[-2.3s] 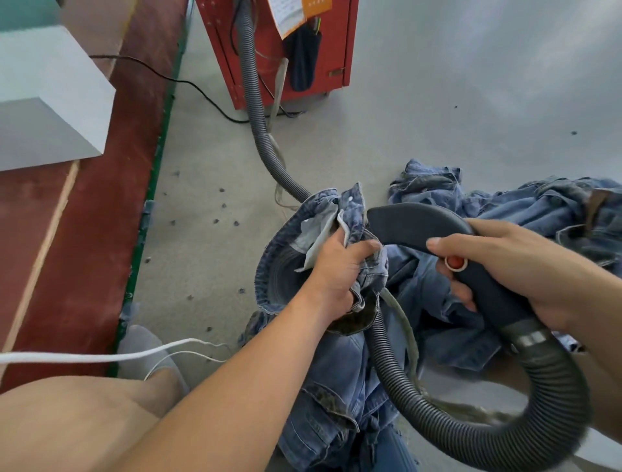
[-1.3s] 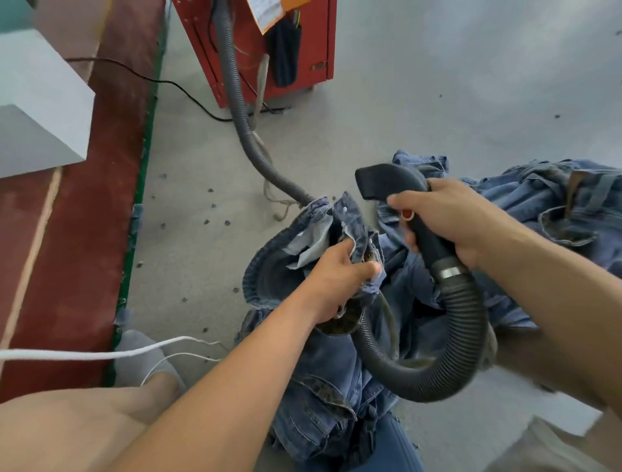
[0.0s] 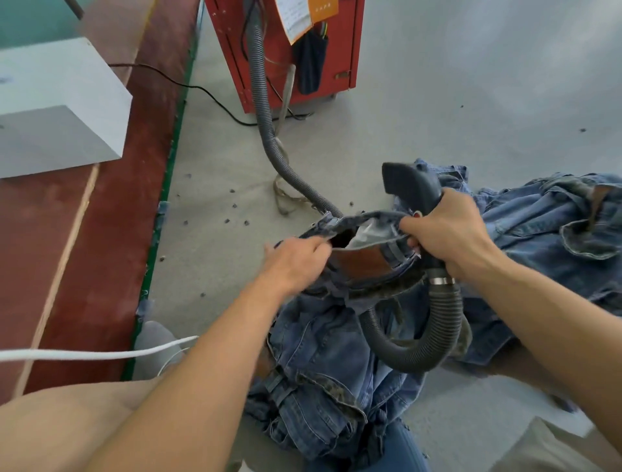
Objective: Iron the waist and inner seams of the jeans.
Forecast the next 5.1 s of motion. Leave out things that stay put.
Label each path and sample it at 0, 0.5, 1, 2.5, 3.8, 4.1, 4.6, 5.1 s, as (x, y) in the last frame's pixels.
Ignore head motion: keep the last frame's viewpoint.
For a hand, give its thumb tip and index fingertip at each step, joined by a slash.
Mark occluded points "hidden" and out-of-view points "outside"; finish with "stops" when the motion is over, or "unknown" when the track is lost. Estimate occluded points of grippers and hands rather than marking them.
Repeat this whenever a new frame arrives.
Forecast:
black handheld steamer head with ribbed hose: (424, 193) (462, 183) (434, 192) (387, 231) (415, 205) (394, 236) (370, 218) (383, 218)
blue jeans with brown leather patch: (360, 268) (375, 248) (359, 257) (349, 255) (317, 251) (310, 255) (325, 268) (326, 269)
left hand: (326, 242)/(331, 262) (366, 320)/(364, 292) (354, 276)/(361, 287) (357, 293)/(368, 276) (263, 234)/(264, 243) (270, 240)/(284, 249) (256, 212)/(314, 232) (274, 221)/(326, 224)
right hand: (406, 226)/(415, 220) (427, 206)/(439, 204) (403, 221)/(409, 209) (380, 256)/(394, 254) (401, 231)/(417, 232) (387, 265)/(399, 245) (359, 240)/(379, 237) (377, 239)/(389, 235)

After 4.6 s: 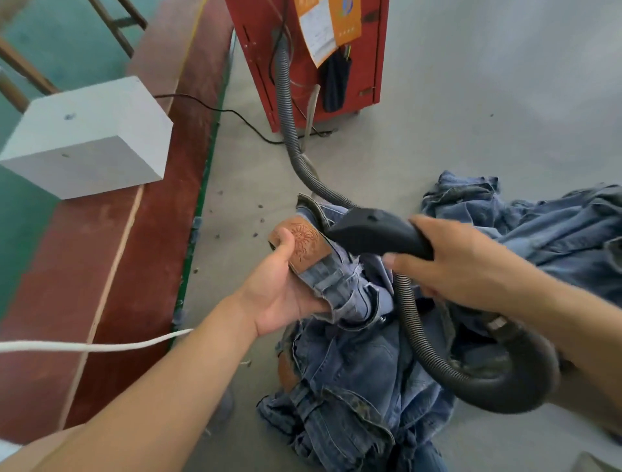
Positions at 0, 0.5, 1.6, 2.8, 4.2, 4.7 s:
black handheld steamer head with ribbed hose: (394, 235) (407, 234) (378, 244) (391, 272) (416, 235) (436, 228)
blue jeans with brown leather patch: (350, 282) (351, 284) (348, 292) (336, 291) (348, 275) (363, 264)
left hand: (284, 229)/(339, 247) (300, 237)/(350, 240) (302, 241)/(350, 256) (316, 259)/(341, 269) (314, 230)/(323, 239) (295, 217)/(322, 235)
right hand: (382, 256)/(403, 254) (401, 255)/(413, 251) (366, 259)/(384, 262) (381, 288)/(397, 297) (413, 252)/(429, 245) (451, 229)/(424, 209)

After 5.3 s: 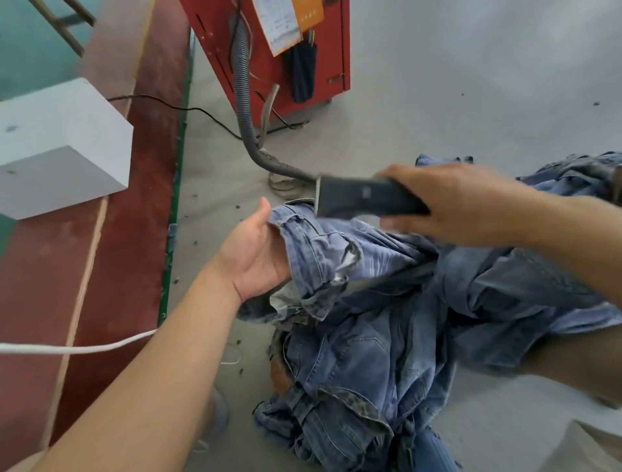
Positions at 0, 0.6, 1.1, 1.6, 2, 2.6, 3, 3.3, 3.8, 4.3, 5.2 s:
black handheld steamer head with ribbed hose: (379, 198) (374, 199) (370, 231) (406, 194) (383, 237) (378, 211) (366, 204) (408, 201) (366, 221) (393, 238) (417, 210)
blue jeans with brown leather patch: (335, 255) (337, 253) (325, 265) (336, 281) (324, 270) (341, 277) (343, 272) (338, 273) (338, 282) (324, 278) (345, 270)
left hand: (269, 202)/(321, 220) (299, 211)/(331, 218) (298, 199)/(340, 212) (315, 285)/(314, 281) (322, 265)/(324, 237) (342, 269)/(350, 238) (341, 277)/(350, 243) (337, 249)/(336, 240) (343, 262)/(344, 241) (281, 249)/(303, 245) (358, 268)/(334, 242)
right hand: (381, 223)/(371, 192) (362, 216)/(378, 220) (362, 251)/(379, 242) (392, 209)/(412, 210) (373, 252)/(393, 243) (370, 228)/(390, 224) (360, 221)/(374, 220) (397, 219)/(419, 219) (363, 239)/(377, 232) (390, 254)/(403, 243) (402, 226)/(420, 228)

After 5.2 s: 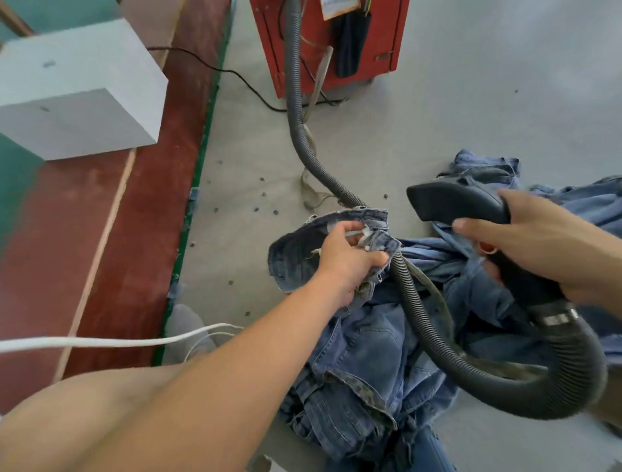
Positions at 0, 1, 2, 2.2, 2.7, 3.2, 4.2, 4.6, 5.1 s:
black handheld steamer head with ribbed hose: (471, 204) (446, 246) (419, 240) (408, 228) (411, 179) (425, 188) (403, 201) (398, 219) (386, 281)
blue jeans with brown leather patch: (374, 258) (374, 264) (341, 239) (333, 213) (359, 242) (355, 275) (358, 285) (349, 300) (341, 317)
left hand: (388, 258)/(366, 227) (380, 273)/(380, 226) (349, 243)/(321, 219) (347, 246)/(330, 200) (358, 284)/(370, 239) (331, 255)/(329, 273) (335, 270)/(337, 273) (328, 259)/(327, 270) (313, 238)/(309, 251)
right hand: (452, 219)/(470, 224) (433, 263)/(456, 263) (412, 265)/(427, 255) (405, 258)/(412, 235) (399, 205)/(418, 201) (412, 213)/(424, 209) (396, 222)/(413, 218) (391, 239)/(405, 233) (394, 303)/(401, 291)

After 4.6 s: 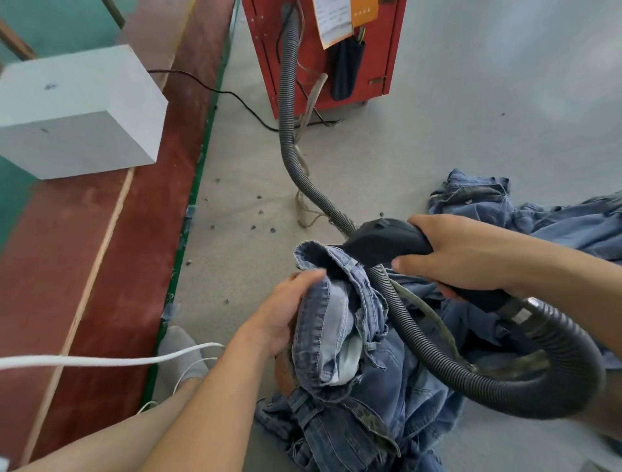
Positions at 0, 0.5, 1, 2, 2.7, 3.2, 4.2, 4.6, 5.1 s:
black handheld steamer head with ribbed hose: (398, 241) (388, 304) (400, 316) (426, 297) (440, 262) (451, 268) (441, 255) (433, 263) (417, 267)
blue jeans with brown leather patch: (350, 321) (342, 338) (349, 318) (373, 323) (386, 324) (381, 324) (366, 343) (354, 338) (354, 335)
left hand: (328, 280)/(327, 290) (313, 258)/(309, 272) (340, 244)/(336, 252) (352, 241)/(382, 256) (351, 236)/(390, 244) (345, 241)/(385, 252) (343, 304)/(311, 333) (321, 343)/(309, 314) (317, 315)/(324, 305)
right hand: (393, 261)/(406, 255) (398, 327)/(404, 314) (410, 343)/(408, 326) (427, 326)/(430, 311) (442, 294)/(439, 276) (451, 300)/(451, 282) (431, 277)/(446, 265) (428, 283)/(443, 271) (411, 286)/(427, 274)

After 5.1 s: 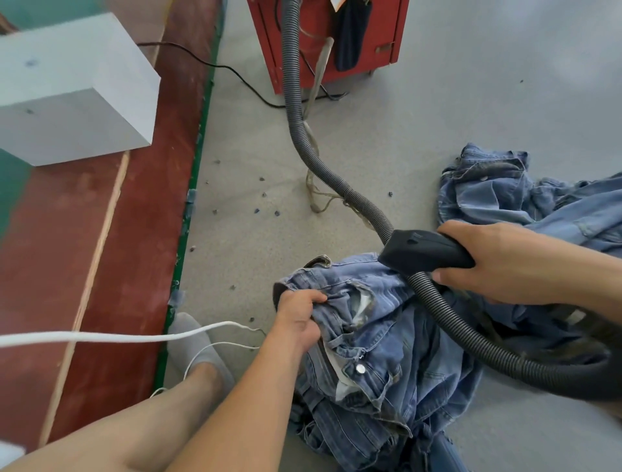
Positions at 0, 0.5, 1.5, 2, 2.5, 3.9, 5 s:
black handheld steamer head with ribbed hose: (434, 251) (427, 243) (409, 236) (424, 239) (407, 260) (480, 256) (480, 231)
blue jeans with brown leather patch: (364, 321) (372, 321) (382, 317) (388, 310) (391, 331) (391, 328) hidden
left hand: (326, 301)/(333, 290) (355, 270)/(384, 270) (395, 318)/(419, 294) (367, 277)/(407, 280) (387, 275)/(416, 285) (381, 261)/(394, 270) unknown
right hand: (429, 272)/(446, 259) (419, 259)/(437, 247) (407, 266)/(417, 250) (420, 274)/(428, 255) (408, 285)/(416, 271) (467, 268)/(483, 278) (470, 259)/(504, 267)

